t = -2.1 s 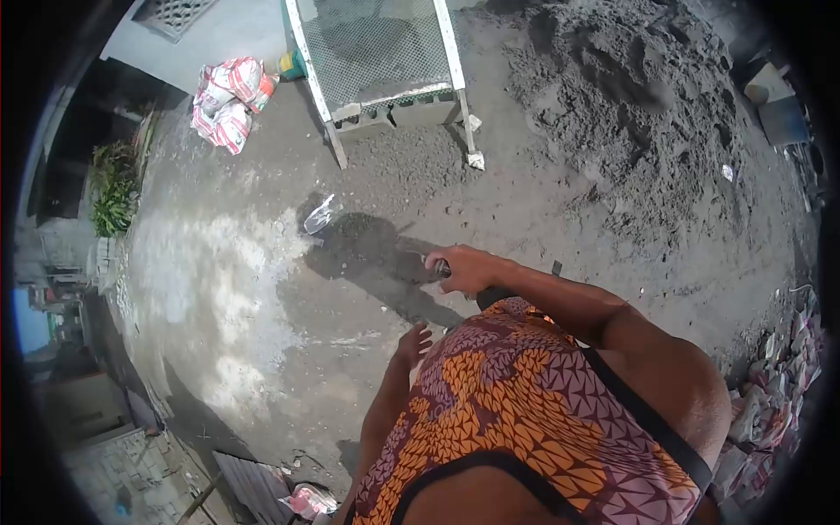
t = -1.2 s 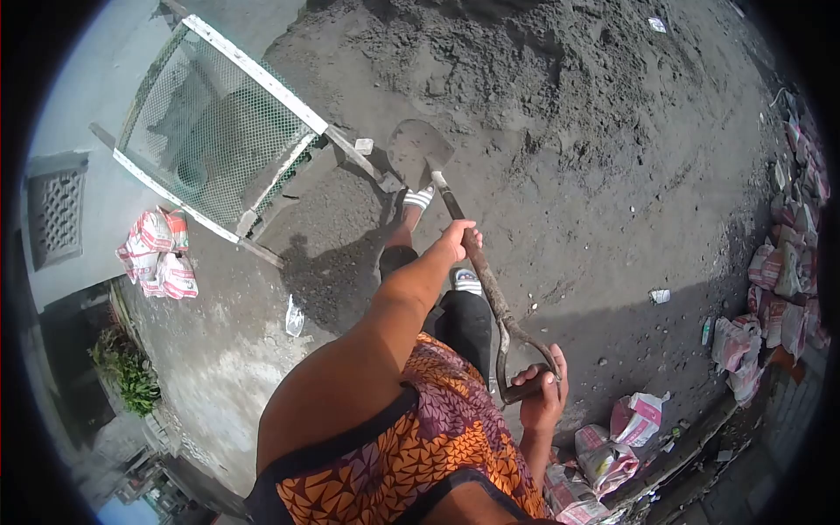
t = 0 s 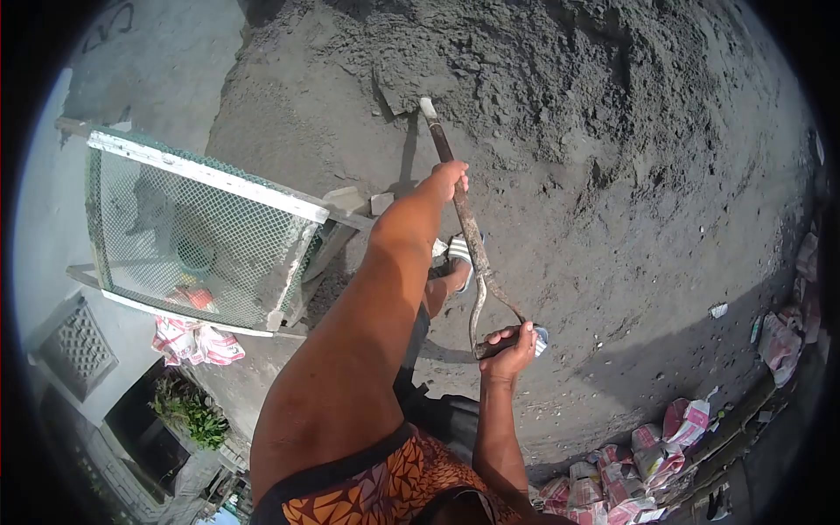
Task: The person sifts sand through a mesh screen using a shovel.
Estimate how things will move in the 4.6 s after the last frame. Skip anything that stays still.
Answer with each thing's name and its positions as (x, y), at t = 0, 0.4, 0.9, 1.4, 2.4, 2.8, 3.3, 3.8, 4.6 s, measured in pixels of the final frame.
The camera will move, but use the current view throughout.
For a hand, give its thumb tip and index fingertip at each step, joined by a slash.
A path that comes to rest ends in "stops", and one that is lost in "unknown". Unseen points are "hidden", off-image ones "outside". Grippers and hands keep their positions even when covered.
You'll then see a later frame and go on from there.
metal shovel with D-handle: (459, 197) (488, 295) (423, 383) (367, 410) (205, 261) (137, 256) (152, 221) (117, 204) (114, 204)
left hand: (466, 165)/(462, 170) (505, 271)/(502, 275) (432, 314)/(433, 320) (384, 368)/(388, 370) (238, 254)/(240, 253) (117, 250)/(122, 251) (172, 220)/(170, 219) (94, 203)/(99, 204) (99, 209)/(106, 210)
right hand: (535, 325)/(522, 333) (620, 438)/(611, 442) (693, 393)/(702, 376) (269, 316)/(291, 296) (167, 90)/(170, 90) (148, 63)/(149, 67) (130, 68)/(132, 68) (136, 35)/(134, 40) (124, 53)/(124, 56)

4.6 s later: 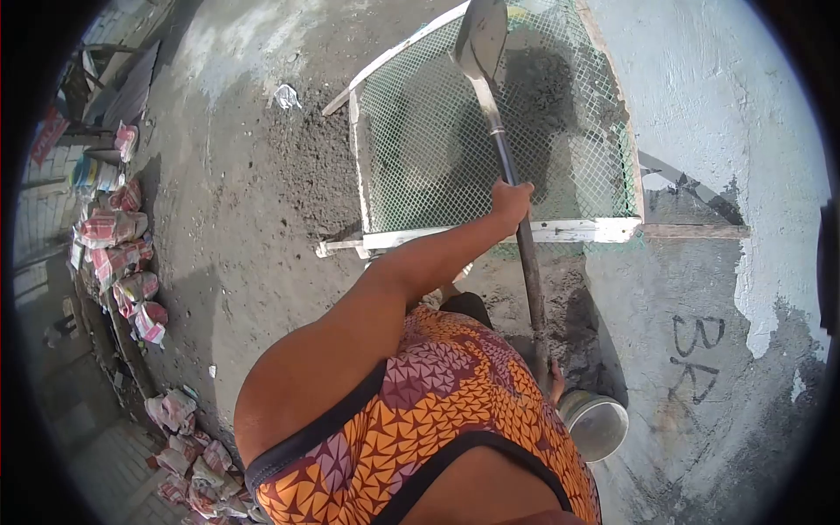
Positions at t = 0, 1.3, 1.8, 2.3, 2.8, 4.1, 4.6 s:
metal shovel with D-handle: (513, 190) (472, 252) (382, 294) (306, 334) (275, 319) (351, 393) (328, 397)
left hand: (530, 184)/(519, 184) (484, 282)/(474, 289) (394, 312)/(384, 313) (319, 341)/(311, 337) (277, 314)/(274, 311) (348, 392)/(354, 388) (333, 400)/(332, 397)
right hand: (557, 361)/(552, 360) (474, 382)/(470, 379) (325, 422)/(325, 421) (219, 372)/(217, 367) (196, 340)/(192, 334) (257, 351)/(255, 347) (244, 383)/(241, 376)

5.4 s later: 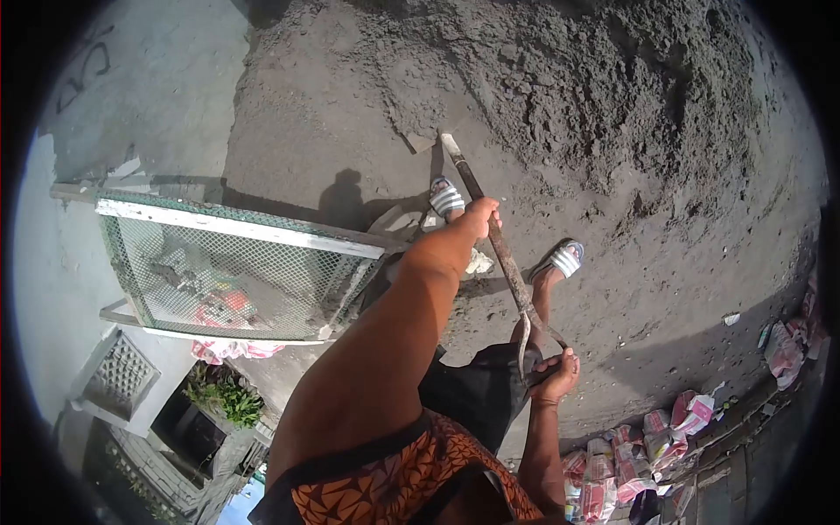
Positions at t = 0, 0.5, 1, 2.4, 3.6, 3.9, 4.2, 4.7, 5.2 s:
metal shovel with D-handle: (480, 203) (422, 136) (522, 248) (702, 235) (691, 286) (675, 310) (678, 343) (625, 424) (505, 463)
left hand: (495, 203)/(492, 207) (437, 106)/(433, 112) (546, 218)/(538, 233) (714, 170)/(681, 144) (682, 262)/(679, 262) (670, 281)/(667, 282) (672, 308)/(667, 309) (613, 363)/(611, 363) (487, 417)/(492, 423)
right hand: (571, 344)/(561, 356) (538, 324)/(519, 332) (636, 416)/(620, 421) (654, 375)/(638, 383) (659, 414)/(649, 416) (642, 444)/(633, 447) (673, 465)/(668, 467) (753, 439)/(751, 439) (629, 461)/(640, 447)

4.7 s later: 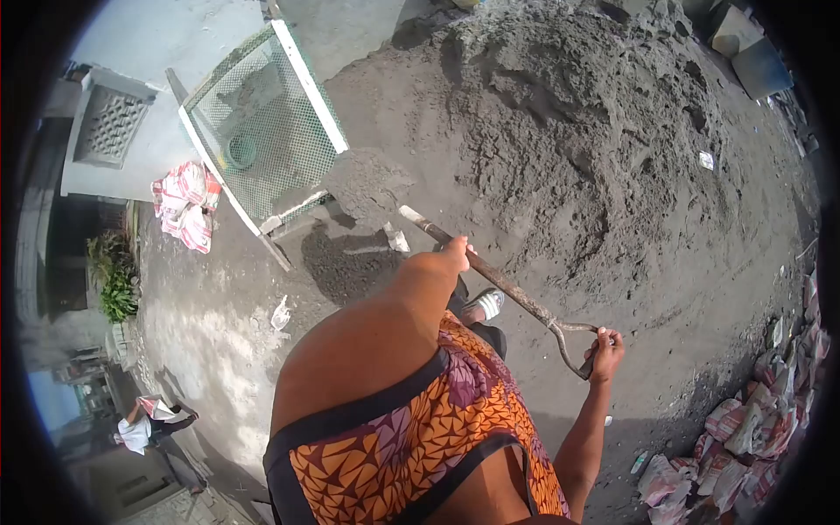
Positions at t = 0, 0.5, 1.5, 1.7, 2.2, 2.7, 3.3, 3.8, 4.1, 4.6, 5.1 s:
metal shovel with D-handle: (462, 253) (359, 272) (344, 211) (348, 167) (280, 93) (288, 108) (279, 68) (289, 62) (274, 75) (280, 54) (296, 58)
left hand: (464, 236)/(463, 238) (359, 271)/(360, 274) (370, 253)/(372, 249) (364, 204)/(365, 200) (277, 94)/(279, 99) (287, 124)/(288, 123) (273, 59)/(274, 68) (285, 54)/(288, 63) (266, 66)/(270, 73) (270, 45)/(273, 52) (289, 49)/(291, 55)
right hand: (603, 328)/(602, 336) (458, 182)/(466, 185) (322, 114)/(330, 113) (362, 69)/(368, 68) (371, 23)/(373, 25) (335, 22)/(335, 24) outside outside outside outside outside

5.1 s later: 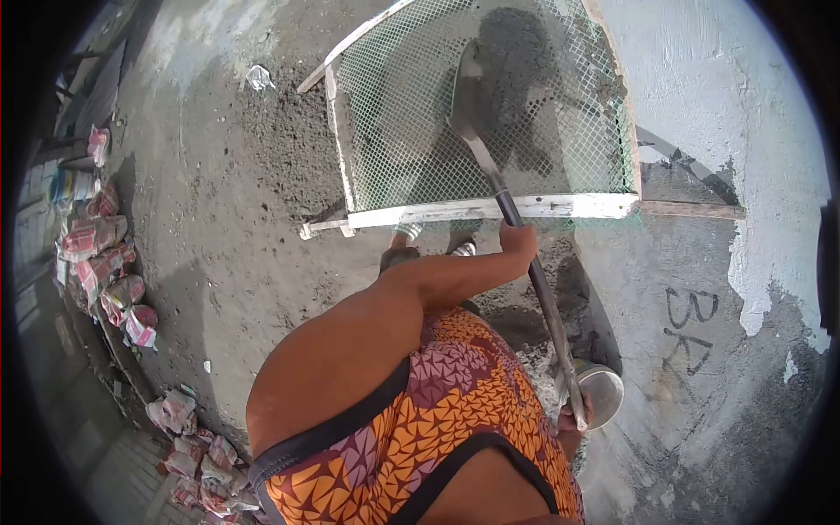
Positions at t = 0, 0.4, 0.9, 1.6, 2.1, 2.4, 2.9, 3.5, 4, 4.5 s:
metal shovel with D-handle: (514, 223) (505, 181) (536, 218) (501, 217) (545, 241) (516, 238) (456, 382) (345, 380) (271, 409) (244, 397)
left hand: (531, 226)/(519, 220) (524, 177)/(504, 171) (562, 233)/(546, 220) (528, 234)/(508, 217) (569, 258)/(552, 246) (535, 236)/(520, 228) (480, 334)/(469, 339) (379, 369)/(372, 364) (294, 409)/(287, 402) (268, 390)/(265, 388)
right hand: (591, 396)/(586, 390) (573, 361)/(571, 357) (568, 390)/(565, 387) (549, 357)/(545, 352) (570, 406)/(564, 403) (557, 399)/(553, 394) (458, 479)/(453, 476) (284, 422)/(281, 418) (200, 401)/(202, 403) (168, 388)/(169, 380)

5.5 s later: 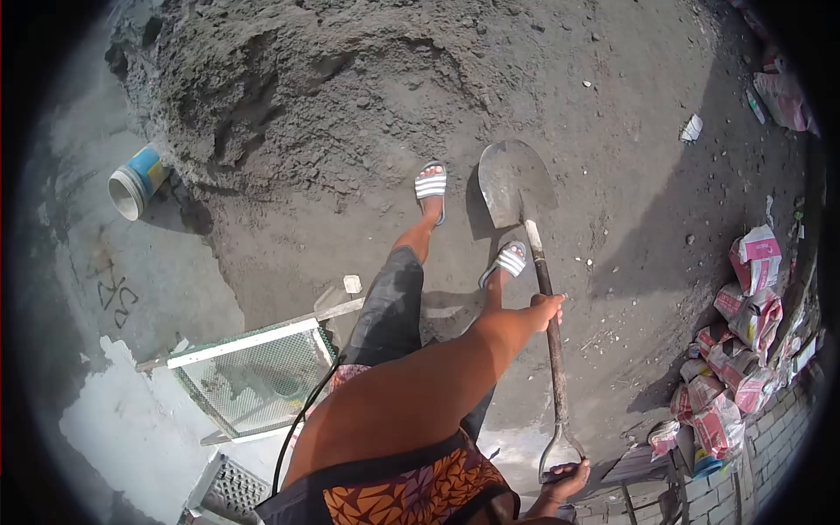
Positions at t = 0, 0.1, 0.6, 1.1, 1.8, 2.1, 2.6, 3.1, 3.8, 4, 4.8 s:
metal shovel with D-handle: (547, 299) (560, 293) (497, 142) (413, 218) (382, 329) (359, 359) (375, 411) (404, 416) (399, 431) (395, 427) (412, 425)
left hand: (564, 295)/(559, 300) (575, 294)/(571, 298) (504, 133)/(502, 134) (430, 189)/(429, 193) (382, 262)/(382, 274) (339, 308)/(342, 308) (382, 385)/(383, 384) (431, 378)/(426, 379) (436, 387)/(434, 391) (429, 383)/(426, 388) (443, 385)/(438, 387)
right hand: (589, 461)/(579, 467) (593, 458)/(582, 464) (578, 276)/(565, 288) (559, 369)/(555, 374) (632, 333)/(649, 318) (333, 254)/(344, 238) (237, 347)/(238, 338) (268, 402)/(264, 397) (300, 442)/(297, 435) stops

